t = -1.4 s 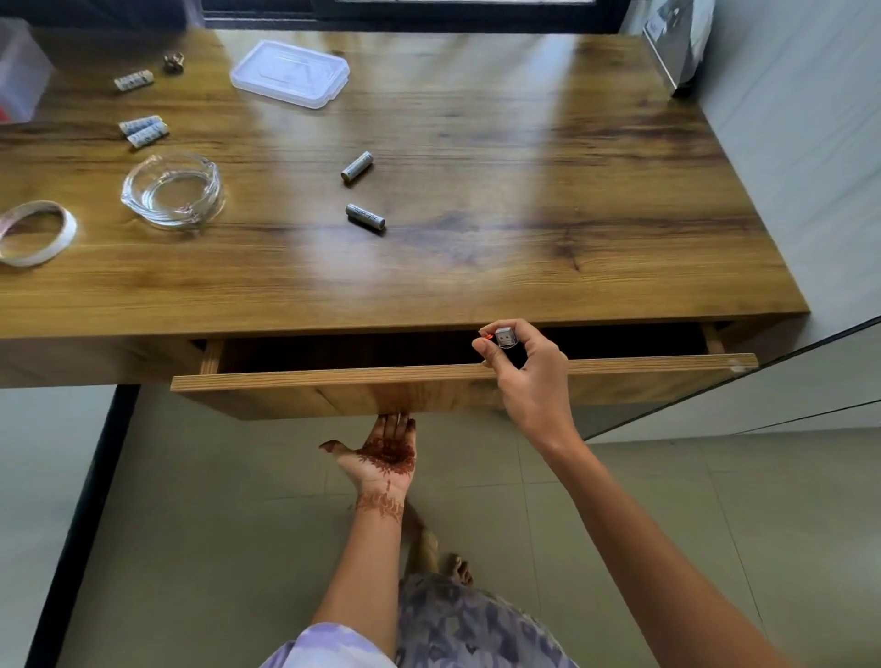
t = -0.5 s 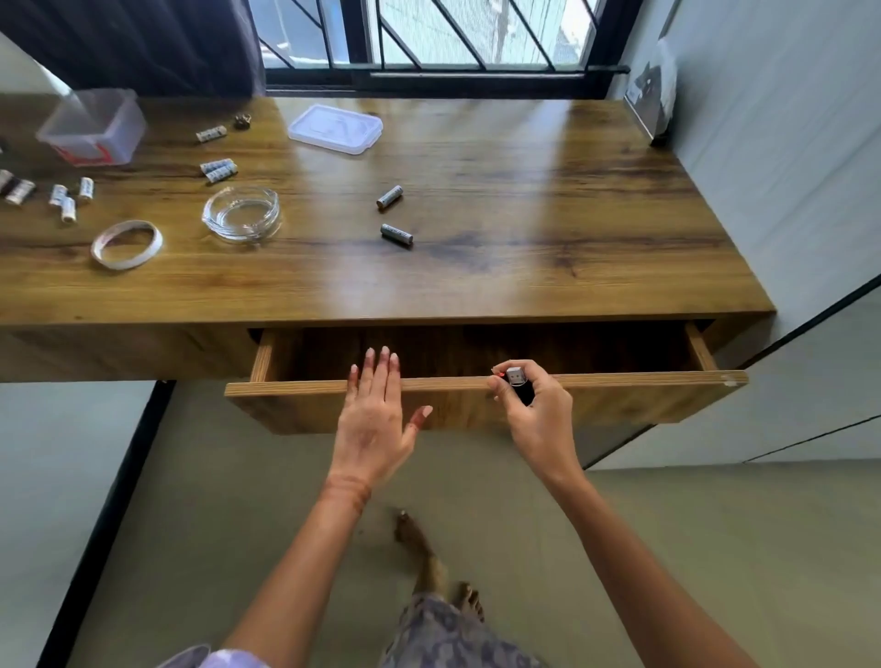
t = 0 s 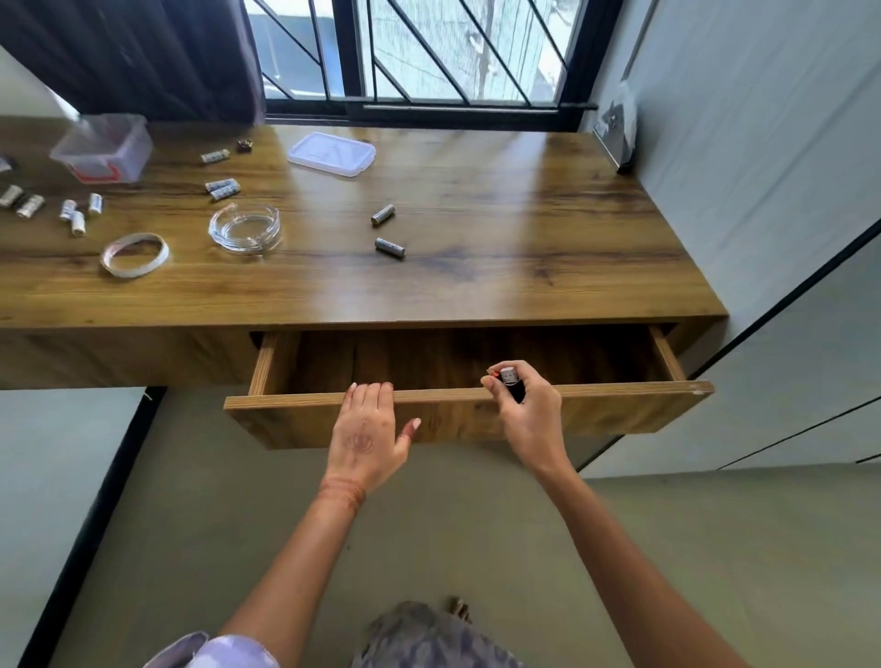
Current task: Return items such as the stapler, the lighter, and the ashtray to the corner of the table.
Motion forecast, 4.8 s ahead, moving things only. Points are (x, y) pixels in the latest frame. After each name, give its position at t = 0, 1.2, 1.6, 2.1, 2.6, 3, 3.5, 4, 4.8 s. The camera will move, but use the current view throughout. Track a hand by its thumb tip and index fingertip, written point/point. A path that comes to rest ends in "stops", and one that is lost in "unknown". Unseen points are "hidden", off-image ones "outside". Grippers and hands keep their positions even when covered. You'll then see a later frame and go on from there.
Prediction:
wooden drawer: (468, 383) (460, 450) (448, 449) (448, 449) (448, 449) (448, 449) (448, 449) (458, 453) (461, 410)
black USB drive: (512, 383) (565, 479) (632, 475) (596, 458) (609, 464) (597, 453) stops
small black adapter: hidden hidden (615, 462) (576, 450) (578, 459) stops
left hand: (414, 426)/(386, 393) (392, 545)/(383, 549) (399, 504)/(385, 511) (396, 488)/(382, 487) (398, 484)/(380, 489) (400, 482)/(381, 489) (398, 483)/(377, 480) (364, 564)/(344, 504) (362, 480)/(334, 425)
right hand: (486, 378)/(488, 372) (533, 470)/(538, 466) (611, 468)/(614, 462) (571, 451)/(583, 449) (594, 446)/(609, 442) (589, 443)/(600, 441) (569, 434)/(582, 434) (456, 574)/(489, 514) (440, 491)/(470, 431)

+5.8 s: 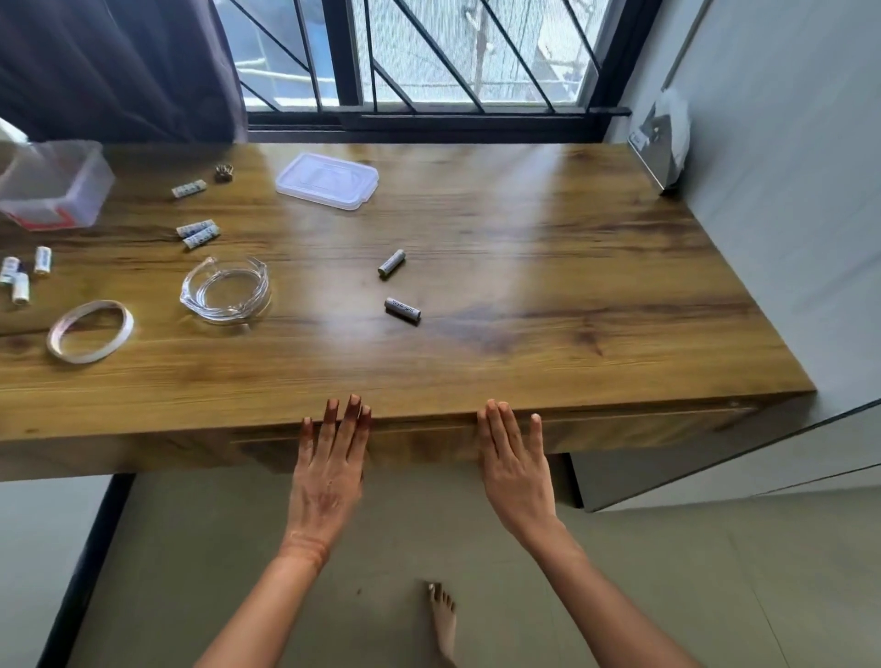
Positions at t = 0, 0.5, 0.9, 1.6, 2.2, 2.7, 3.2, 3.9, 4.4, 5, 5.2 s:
clear glass ashtray: (226, 291) (226, 291) (226, 291) (226, 291) (231, 291) (341, 204) (553, 156) (607, 178) (610, 179) (615, 163) (610, 161)
left hand: (342, 458)/(362, 403) (343, 434)/(353, 391) (344, 432)/(353, 389) (225, 298)/(161, 267) (189, 280)/(197, 261) (296, 188)/(306, 162) (530, 130)/(531, 122) (599, 141)/(612, 146) (605, 136)/(620, 141) (596, 129)/(608, 130) (577, 132)/(570, 125)
right hand: (498, 452)/(490, 405) (503, 411)/(488, 383) (506, 409)/(488, 384) (294, 296)/(318, 274) (230, 323)/(261, 258) (326, 236)/(367, 171) (531, 170)/(579, 131) (587, 175)/(640, 162) (592, 176)/(644, 165) (590, 155)/(645, 135) (580, 147)/(634, 126)

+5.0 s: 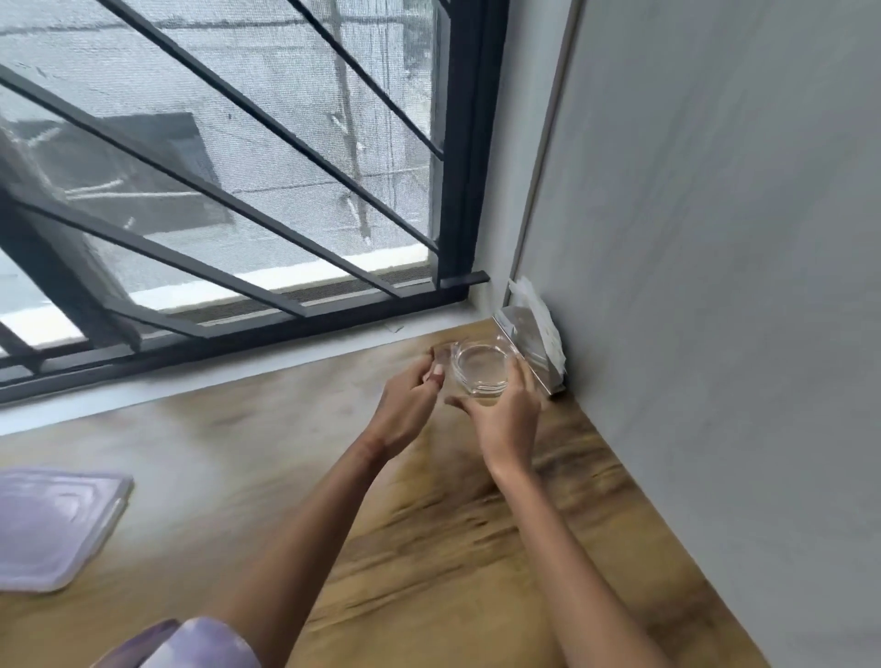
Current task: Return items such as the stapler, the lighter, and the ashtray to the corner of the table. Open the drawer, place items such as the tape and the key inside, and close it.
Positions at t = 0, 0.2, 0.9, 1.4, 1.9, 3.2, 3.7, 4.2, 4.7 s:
left hand: (440, 365)/(458, 358) (408, 401)/(401, 371) unknown
right hand: (442, 397)/(506, 349) (418, 417)/(487, 364) outside unknown

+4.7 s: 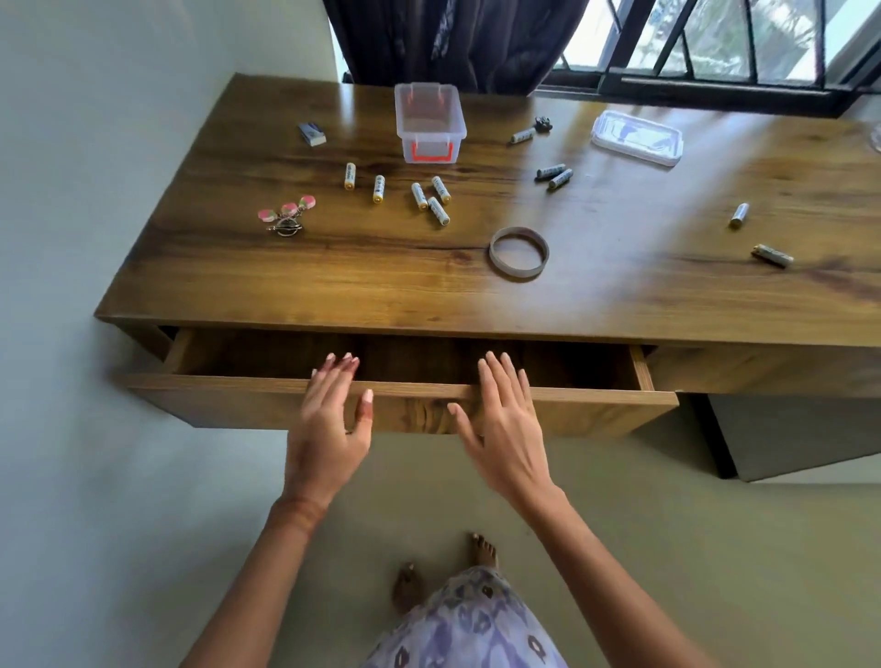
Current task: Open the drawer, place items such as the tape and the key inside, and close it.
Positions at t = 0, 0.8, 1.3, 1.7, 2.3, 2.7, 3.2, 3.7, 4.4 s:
wooden drawer: (402, 386) (402, 402) (406, 441) (405, 456) (404, 456) (401, 449) stops
thin tape roll: (518, 253) (518, 253) (518, 253) (518, 253) (518, 253) (518, 253) (517, 253) (515, 255) (560, 428)
left hand: (369, 391)/(353, 361) (384, 456)/(350, 406) (364, 566)/(336, 495) (352, 599)/(338, 528) (348, 612)/(332, 547) (404, 434)/(358, 367) (399, 282)/(367, 228) (394, 273)/(363, 229) (442, 355)/(402, 310)
right hand: (456, 399)/(482, 364) (447, 467)/(488, 403) (444, 577)/(493, 493) (442, 622)/(491, 520) (439, 654)/(491, 526) (464, 451)/(507, 365) (493, 258)/(535, 229) (490, 253)/(533, 225) (530, 436)/(581, 382)

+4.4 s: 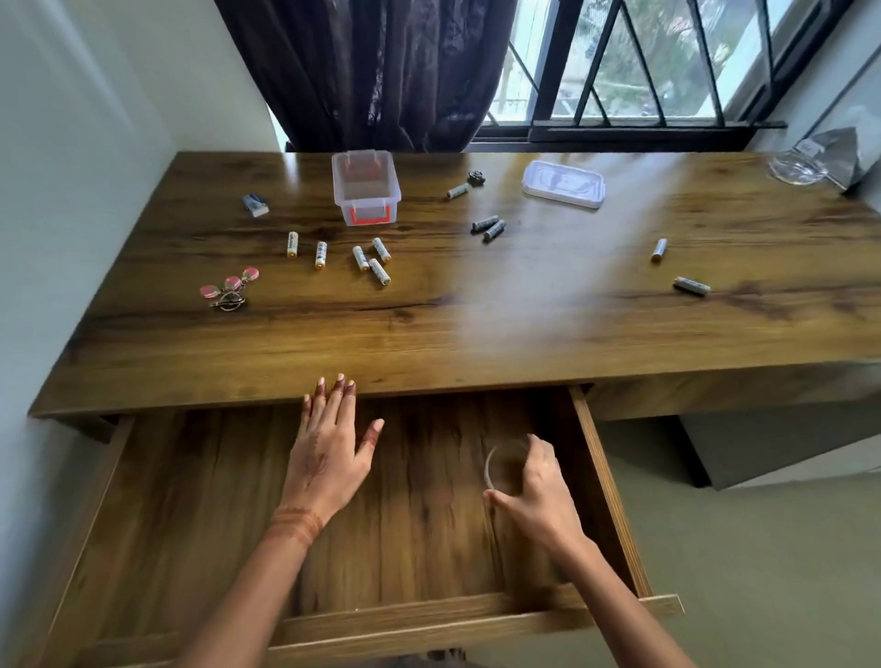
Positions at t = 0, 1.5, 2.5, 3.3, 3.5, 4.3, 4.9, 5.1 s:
thin tape roll: (513, 471) (509, 490) stops
keychain with pink charms: (230, 291) (236, 285) (375, 426) (434, 508) (434, 507) stops
left hand: (383, 419)/(344, 376) (233, 308)/(238, 289) (356, 396)/(374, 386) (419, 476)/(421, 477) (414, 474)/(412, 464) (290, 244)/(291, 239) (270, 212)/(244, 199) (263, 213)/(249, 201)
right hand: (480, 487)/(526, 426) (388, 366)/(402, 345) (464, 408)/(468, 389) (510, 458)/(509, 433) (509, 451)/(508, 427) (451, 229)/(453, 226) (466, 170)/(473, 170) (472, 177)/(471, 169)

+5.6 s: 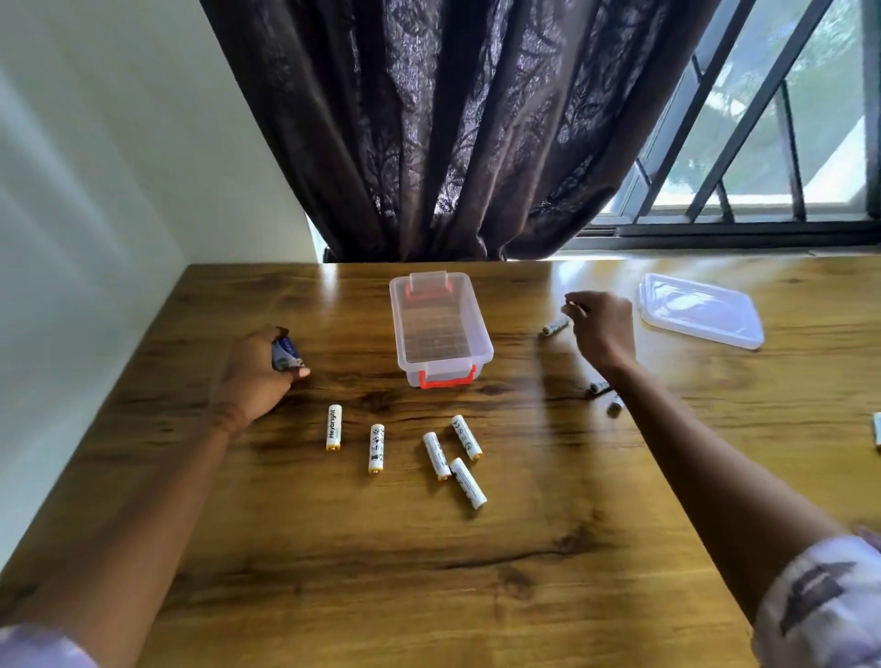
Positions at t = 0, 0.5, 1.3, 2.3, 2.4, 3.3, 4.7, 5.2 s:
wooden drawer: outside outside outside outside outside outside outside (433, 657)
small blue and white box: (285, 354) (303, 577) outside outside outside outside hidden hidden
small dark hair clip: (573, 306) (641, 471) outside outside outside outside hidden hidden
left hand: (311, 370)/(287, 331) (343, 606)/(302, 523) outside outside outside outside outside outside
right hand: (571, 305)/(572, 294) (618, 476)/(615, 466) outside outside outside outside outside outside

